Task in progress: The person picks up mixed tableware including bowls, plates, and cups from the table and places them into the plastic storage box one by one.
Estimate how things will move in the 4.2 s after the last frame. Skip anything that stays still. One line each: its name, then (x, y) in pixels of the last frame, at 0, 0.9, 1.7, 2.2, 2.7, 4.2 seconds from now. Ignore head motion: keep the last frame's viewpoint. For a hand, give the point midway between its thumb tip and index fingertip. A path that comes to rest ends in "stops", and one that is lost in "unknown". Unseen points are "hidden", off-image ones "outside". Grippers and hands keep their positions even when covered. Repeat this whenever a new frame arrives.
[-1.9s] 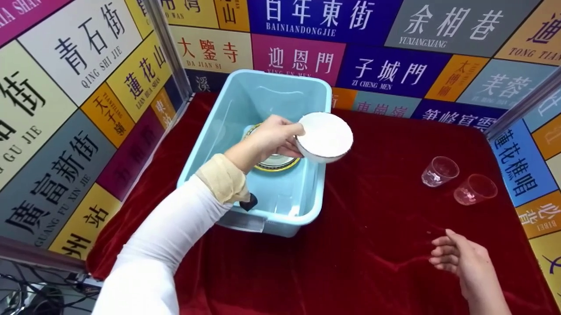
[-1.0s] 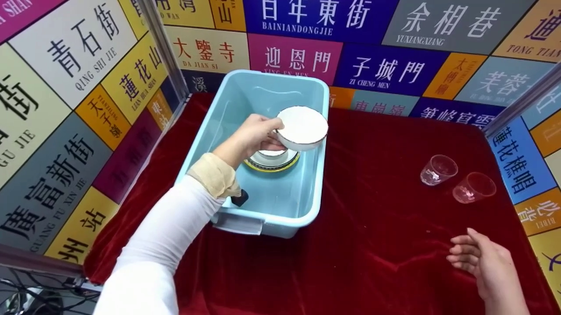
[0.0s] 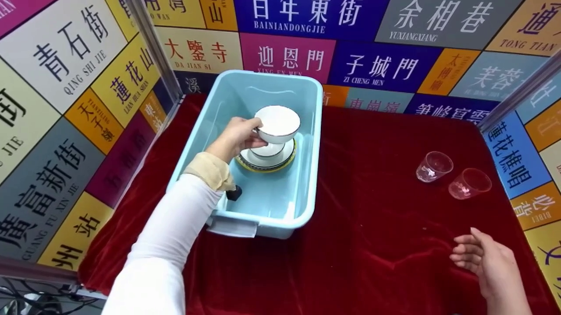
white bowl with dark rim: (276, 124) (266, 136) (265, 138) stops
left hand: (267, 125) (255, 131) (255, 133) (257, 135) (259, 137) (260, 141)
right hand: (467, 227) (465, 228) (465, 218) (463, 217) (460, 214) (456, 216)

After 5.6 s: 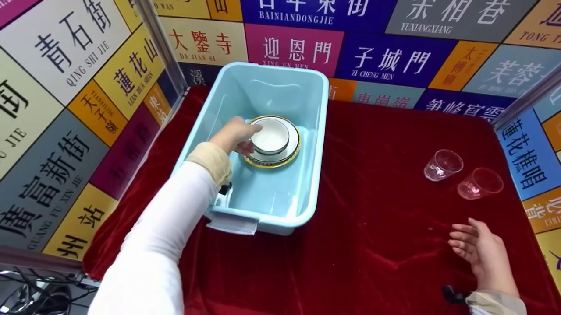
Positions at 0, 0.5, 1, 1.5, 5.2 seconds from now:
left hand: (261, 125) (264, 124) (268, 129) (272, 128) (274, 126)
right hand: (464, 217) (468, 218) (470, 212) (476, 209) unknown

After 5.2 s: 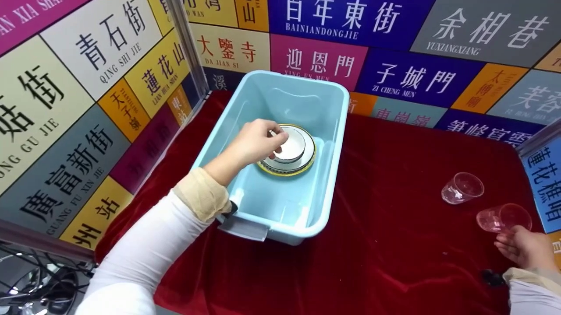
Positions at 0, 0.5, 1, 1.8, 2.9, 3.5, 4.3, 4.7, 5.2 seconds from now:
pink translucent plastic cup: hidden hidden hidden (467, 214) (427, 217) (406, 221) (387, 223) (383, 225) (377, 226)
left hand: (293, 135) (292, 135) (294, 136) (309, 150) (335, 168) (346, 183) (362, 198) (369, 206) (376, 217)

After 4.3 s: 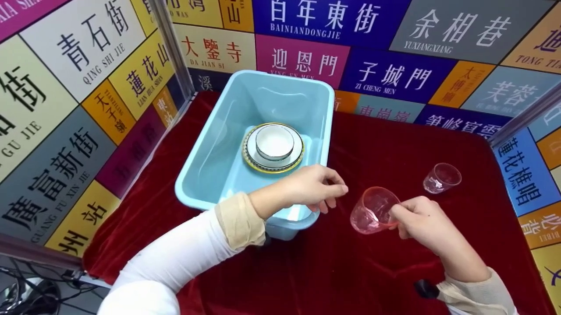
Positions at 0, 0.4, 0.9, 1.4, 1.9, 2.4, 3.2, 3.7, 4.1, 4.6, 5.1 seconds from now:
pink translucent plastic cup: (375, 211) (371, 212) (366, 214) (362, 214) (358, 215) (355, 214) (340, 184) (325, 172) (313, 162) (297, 156) (289, 157)
left hand: (351, 188) (357, 195) (364, 205) (359, 206) (353, 205) (352, 204) (337, 172) (321, 159) (309, 151) (293, 149) (288, 148)
right hand: (400, 217) (396, 219) (392, 220) (384, 219) (375, 218) (377, 217) (386, 215) (389, 216) (393, 216) (399, 220) (403, 223)

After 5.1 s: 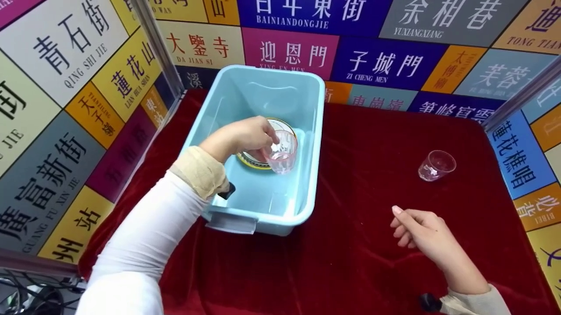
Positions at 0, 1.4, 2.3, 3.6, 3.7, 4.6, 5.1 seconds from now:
pink translucent plastic cup: (280, 152) (279, 169) (276, 179) (277, 183) stops
left hand: (279, 144) (281, 160) (285, 167) (281, 173) (281, 172) (274, 172) (270, 175)
right hand: (398, 213) (402, 216) (399, 218) (410, 209) (411, 209) (418, 198) (422, 194)

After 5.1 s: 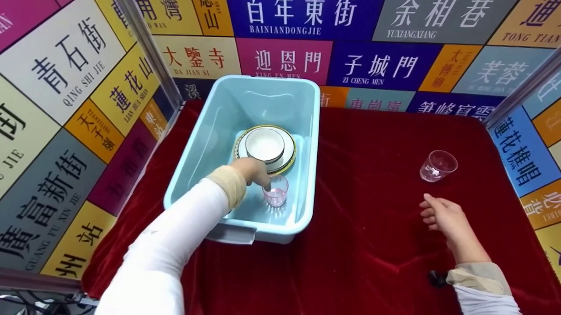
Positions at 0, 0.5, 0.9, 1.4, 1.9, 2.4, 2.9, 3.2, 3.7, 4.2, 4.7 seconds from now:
left hand: (270, 183) (267, 179) (270, 177) (275, 175) (281, 164) (283, 164) (290, 171) (290, 172) (287, 174) (283, 176) (279, 176)
right hand: (423, 195) (431, 191) (438, 191) (445, 188) (448, 185) (448, 185) (447, 184) (449, 182) (449, 177) (449, 171) (443, 169)

